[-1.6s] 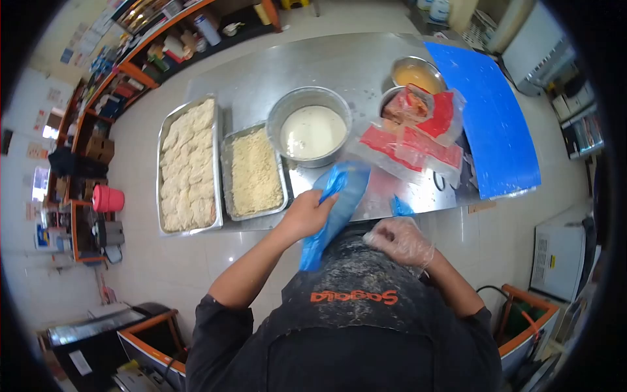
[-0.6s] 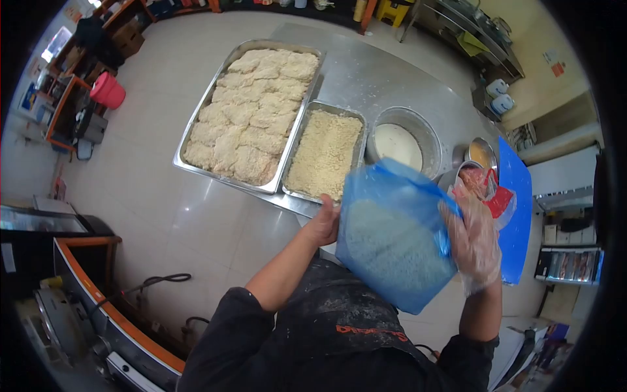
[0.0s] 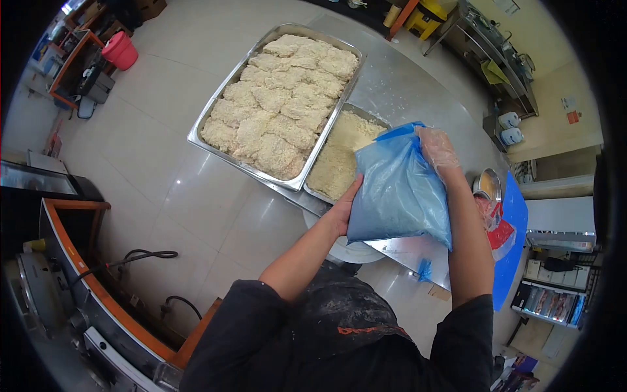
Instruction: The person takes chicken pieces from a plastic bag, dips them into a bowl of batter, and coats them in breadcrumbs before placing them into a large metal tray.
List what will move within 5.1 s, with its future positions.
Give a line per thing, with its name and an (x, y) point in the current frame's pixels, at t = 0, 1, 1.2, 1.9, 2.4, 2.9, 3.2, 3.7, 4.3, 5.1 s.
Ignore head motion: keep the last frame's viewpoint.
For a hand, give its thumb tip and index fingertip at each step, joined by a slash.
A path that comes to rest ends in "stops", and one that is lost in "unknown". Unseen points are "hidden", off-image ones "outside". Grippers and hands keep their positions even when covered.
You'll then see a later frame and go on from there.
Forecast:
blue plastic bag of breadcrumbs: (400, 191) (382, 223) (385, 230) (466, 265) (478, 306) (500, 268) (496, 264) (507, 277) stops
red and clear bag of raw chicken: (495, 223) (495, 223) (495, 223) (495, 223) (495, 223) (495, 223) (495, 223) (485, 224) (478, 219) (494, 224)
left hand: (359, 173)/(383, 187) (346, 200)/(364, 215) (360, 226)/(363, 211) (450, 260)/(464, 214) (458, 275)/(453, 264) (451, 260)/(446, 246) (425, 252)/(415, 241) (393, 256)/(389, 248) (275, 267)/(260, 267) (308, 284)/(297, 292)
right hand: (416, 133)/(420, 139) (421, 181)/(419, 186) (435, 205)/(428, 209) (499, 288)/(489, 274) (495, 320)/(495, 309) (510, 281)/(508, 273) (506, 280)/(502, 277) (493, 212)/(493, 210) (483, 214)/(484, 214) (508, 219)/(508, 218)

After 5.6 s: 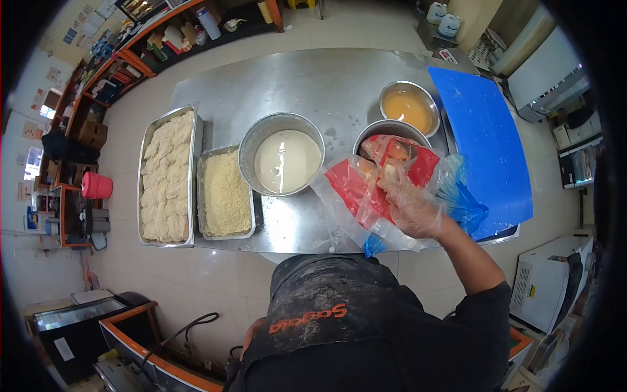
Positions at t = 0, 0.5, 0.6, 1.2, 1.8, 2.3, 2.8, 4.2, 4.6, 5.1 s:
red and clear bag of raw chicken: (402, 162) (397, 162) (400, 158) (402, 151) (401, 157) (405, 159) (415, 158) stops
chicken piece: hidden hidden hidden (393, 165) (395, 167) (357, 151) (266, 149) (260, 158) (261, 151) (266, 162)
left hand: (268, 314)/(270, 318) (269, 307)/(273, 310) (275, 312)/(277, 314) (285, 321)/(287, 324) (275, 315)/(277, 317) (270, 319)/(273, 323) (238, 310)/(241, 309) (207, 303)/(214, 301) (193, 311)/(197, 305) (210, 302)/(213, 304)
right hand: (392, 198)/(382, 184) (388, 177)/(381, 170) (389, 184)/(386, 175) (390, 168)/(397, 160) (411, 158)/(417, 160) (378, 130)/(389, 128) (279, 134)/(288, 131) (267, 147)/(274, 143) (268, 141)/(277, 135) (265, 153)/(291, 147)

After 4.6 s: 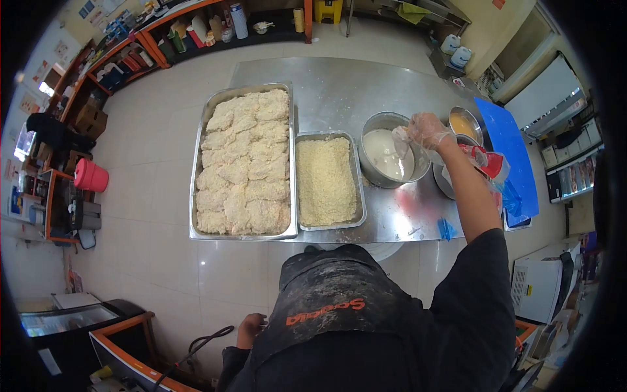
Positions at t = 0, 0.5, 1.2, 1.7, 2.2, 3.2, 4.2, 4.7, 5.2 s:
chicken piece: (401, 139) (399, 150) (411, 151) (409, 146) (370, 156) (320, 173) stops
left hand: (260, 323)/(265, 314) (262, 311)/(265, 314) (264, 311)/(265, 315) (260, 309)/(261, 309) (263, 315)/(265, 315) (253, 300)/(254, 302) (256, 306)/(259, 307) (265, 316)/(268, 318) (260, 314)/(265, 315)
right hand: (409, 132)/(414, 129) (402, 142)/(420, 141) (416, 134)/(426, 132) (420, 136)/(424, 136) (390, 137)/(392, 141) (328, 201)/(341, 184) (330, 193)/(341, 179) (318, 180)/(324, 159) (311, 166)/(304, 146)

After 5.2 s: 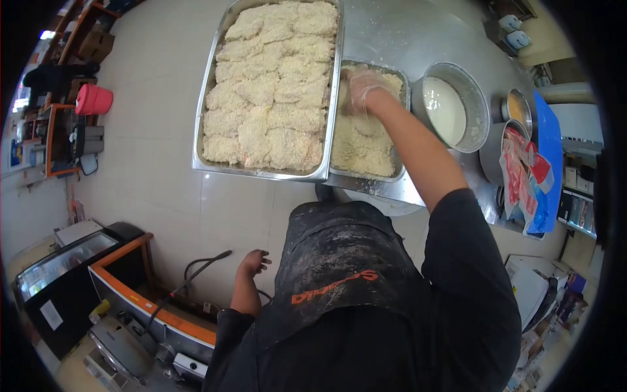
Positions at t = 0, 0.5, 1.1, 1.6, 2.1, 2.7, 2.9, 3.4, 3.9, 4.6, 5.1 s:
chicken piece: (370, 111) (370, 111) hidden hidden (374, 116) (367, 113) (367, 113) (366, 114) (365, 115) (336, 43) (239, 16)
left hand: (264, 253)/(268, 254) (267, 269)/(271, 271) (263, 245)/(266, 245) (267, 262)/(270, 264) (265, 261)/(271, 255) (267, 254)/(273, 250) (270, 257)/(276, 253) (266, 249)/(272, 245) (270, 262)/(275, 261) (272, 259)/(277, 256) (279, 269)/(282, 269)
right hand: (356, 99)/(350, 73) (368, 107)/(379, 82) (361, 104)/(377, 86) (360, 104)/(374, 86) (384, 129)/(382, 112) (381, 132)/(392, 114) (366, 148)/(387, 132) (370, 111)/(381, 86) (375, 112)/(365, 93) (337, 39)/(344, 38) (240, 16)/(244, 16)

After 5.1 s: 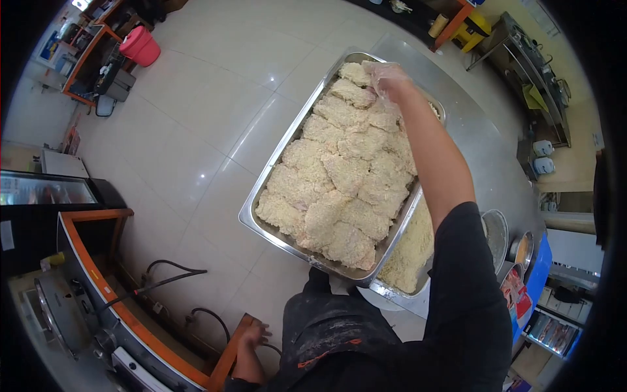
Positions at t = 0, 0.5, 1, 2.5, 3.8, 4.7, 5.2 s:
red and clear bag of raw chicken: (517, 291) (517, 291) (517, 291) (515, 284) (535, 323) (533, 330) (533, 330)
left hand: (266, 325)/(268, 324) (266, 321)/(270, 319) (265, 329)/(268, 326) (339, 344)/(338, 337) (393, 332)/(394, 324) (512, 332)/(520, 323) (514, 326)/(512, 324)
right hand: (359, 75)/(359, 75) (346, 94)/(356, 68) (545, 240)/(538, 224) (509, 281)/(509, 275) (535, 321)/(532, 310) (518, 330)/(519, 319) (523, 329)/(522, 321)

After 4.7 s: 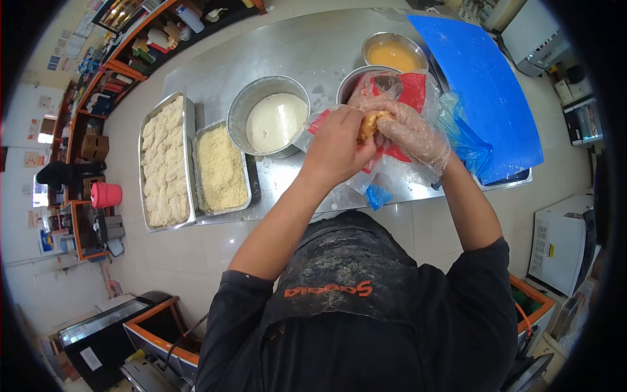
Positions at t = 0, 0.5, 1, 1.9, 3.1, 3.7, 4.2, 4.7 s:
chicken piece with yellow skin: (371, 124) (373, 122) (363, 109) (362, 121) (359, 138) (356, 138) (351, 140) (348, 132)
left hand: (371, 137)/(365, 114) (363, 128)/(366, 129) (343, 112)/(351, 111) (346, 116)/(350, 100) (359, 154)/(348, 115) (358, 145)/(351, 126) (347, 142)/(350, 147) (345, 142)/(343, 132)
right hand: (380, 124)/(365, 113) (382, 114)/(369, 108) (362, 124)/(361, 86) (379, 115)/(365, 102) (370, 121)/(364, 123) (368, 138)/(356, 123) (367, 152)/(357, 137) (355, 143)/(363, 147)

